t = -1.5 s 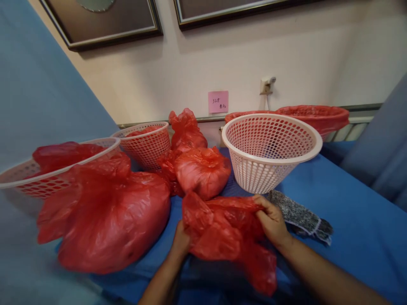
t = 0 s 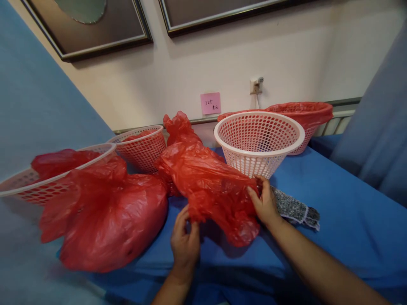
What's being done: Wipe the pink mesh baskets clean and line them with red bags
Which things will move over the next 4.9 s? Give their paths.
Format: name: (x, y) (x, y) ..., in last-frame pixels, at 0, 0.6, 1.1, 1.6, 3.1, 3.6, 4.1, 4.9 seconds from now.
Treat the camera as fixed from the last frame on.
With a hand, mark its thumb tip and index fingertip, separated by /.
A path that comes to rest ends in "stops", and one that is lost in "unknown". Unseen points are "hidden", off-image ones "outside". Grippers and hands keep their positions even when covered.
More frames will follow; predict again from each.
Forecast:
red plastic liner bag: (216, 193) (203, 222) (212, 212) (216, 223) (203, 228) (183, 269) (190, 92) (250, 138)
pink mesh basket: (256, 146) (256, 146) (256, 146) (256, 146) (256, 146) (256, 146) (256, 146) (242, 174)
left hand: (199, 217)/(197, 212) (181, 205)/(183, 199) (149, 201)/(145, 199) (128, 211)/(138, 214) (130, 227)/(130, 239) unknown
right hand: (249, 188)/(253, 177) (228, 263)/(216, 240) (281, 217)/(270, 212) (267, 237)/(256, 234) (268, 231)/(265, 198) (268, 228)/(266, 230) (261, 115)/(262, 114) (276, 159)/(275, 134)

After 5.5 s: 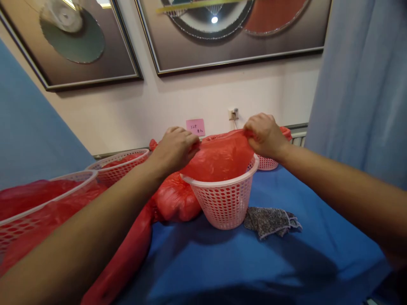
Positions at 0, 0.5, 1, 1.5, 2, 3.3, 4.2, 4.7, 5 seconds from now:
red plastic liner bag: (219, 159) (224, 168) (220, 171) (222, 176) (220, 174) (234, 161) (229, 165) (236, 170) (236, 170)
pink mesh basket: (223, 193) (224, 193) (223, 194) (222, 194) (222, 194) (231, 193) (233, 190) (237, 193) (236, 194)
left hand: (201, 153)/(201, 154) (200, 195)/(210, 194) (188, 197)/(193, 195) (205, 212)/(211, 212) (187, 199)/(190, 196) (211, 169)/(216, 170) (188, 187)/(189, 192) (196, 173)/(198, 166) (204, 178)/(203, 168)
right hand: (250, 139)/(242, 139) (263, 175)/(259, 174) (265, 183)/(261, 180) (252, 193)/(251, 195) (239, 203)/(224, 192) (260, 176)/(250, 172) (267, 175)/(258, 174) (275, 166)/(270, 167) (263, 180)/(253, 175)

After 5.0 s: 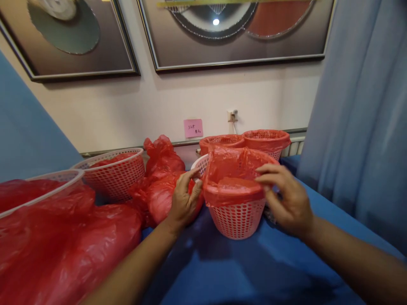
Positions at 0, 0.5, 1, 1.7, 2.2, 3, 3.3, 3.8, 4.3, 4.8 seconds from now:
red plastic liner bag: (237, 175) (233, 168) (227, 171) (236, 171) (235, 169) (236, 168) (233, 166) (238, 163) (236, 162) (235, 162)
pink mesh basket: (236, 201) (230, 198) (230, 198) (236, 194) (236, 192) (236, 192) (233, 192) (236, 191) stops
left hand: (202, 182)/(201, 172) (209, 165)/(215, 167) (189, 197)/(191, 201) (211, 197)/(218, 195) (210, 196)/(212, 195) (204, 191)/(206, 189) (196, 184)/(197, 170) (205, 173)/(212, 169) (218, 176)/(219, 180) (221, 182)/(224, 176)
right hand: (266, 187)/(256, 181) (241, 189)/(241, 186) (253, 190)/(250, 188) (264, 189)/(267, 180) (276, 174)/(278, 170) (272, 191)/(274, 174) (244, 188)/(230, 181) (263, 187)/(251, 174) (256, 184)/(246, 169) (253, 184)/(245, 170)

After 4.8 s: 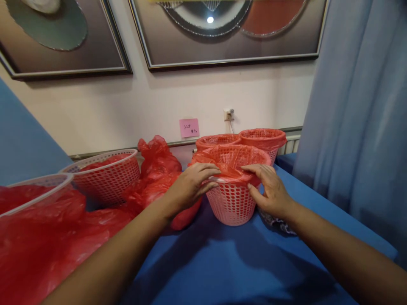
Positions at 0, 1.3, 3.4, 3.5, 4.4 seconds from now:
red plastic liner bag: (232, 163) (231, 168) (226, 173) (225, 176) (221, 166)
pink mesh basket: (233, 190) (233, 189) (228, 191) (226, 195) (226, 190)
left hand: (218, 184)/(222, 177) (203, 187)/(201, 190) unknown
right hand: (251, 185)/(242, 171) (246, 189)/(240, 173) (237, 183)/(244, 186) (244, 183)/(249, 184) (247, 172)/(245, 159)

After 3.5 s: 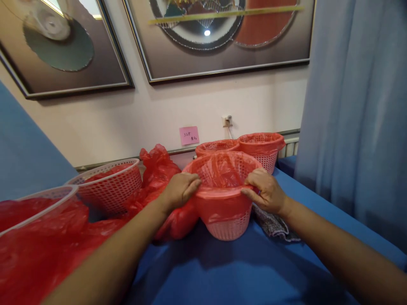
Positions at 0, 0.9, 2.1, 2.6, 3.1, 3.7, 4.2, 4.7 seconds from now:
red plastic liner bag: (223, 182) (218, 173) (218, 177) (216, 177) (215, 176) (213, 181) (295, 131) (309, 155)
pink mesh basket: (225, 202) (225, 196) (221, 197) (220, 197) (219, 196) (218, 197) (289, 148) (306, 173)
left hand: (204, 186)/(198, 192) (209, 191)/(204, 194) (180, 183)/(178, 175) (200, 207)/(202, 205) (204, 224)/(208, 222) (206, 228)/(209, 226) (212, 232)/(214, 232) (214, 233)/(216, 237)
right hand: (241, 189)/(247, 190) (243, 178)/(241, 165) (243, 183)/(242, 175) (251, 187)/(256, 177) (246, 199)/(245, 181) (245, 182)/(242, 183) (337, 147)/(341, 147) (329, 162)/(332, 159)

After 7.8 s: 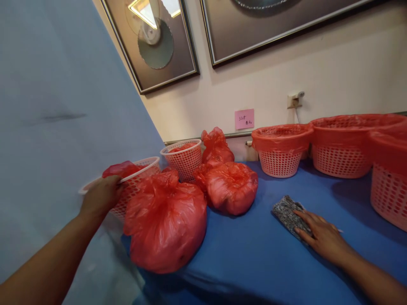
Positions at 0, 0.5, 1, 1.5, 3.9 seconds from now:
pink mesh basket: (127, 186) (114, 182) (194, 183) (317, 185) hidden
folded red plastic bag: (122, 170) (112, 165) (189, 171) (315, 182) hidden

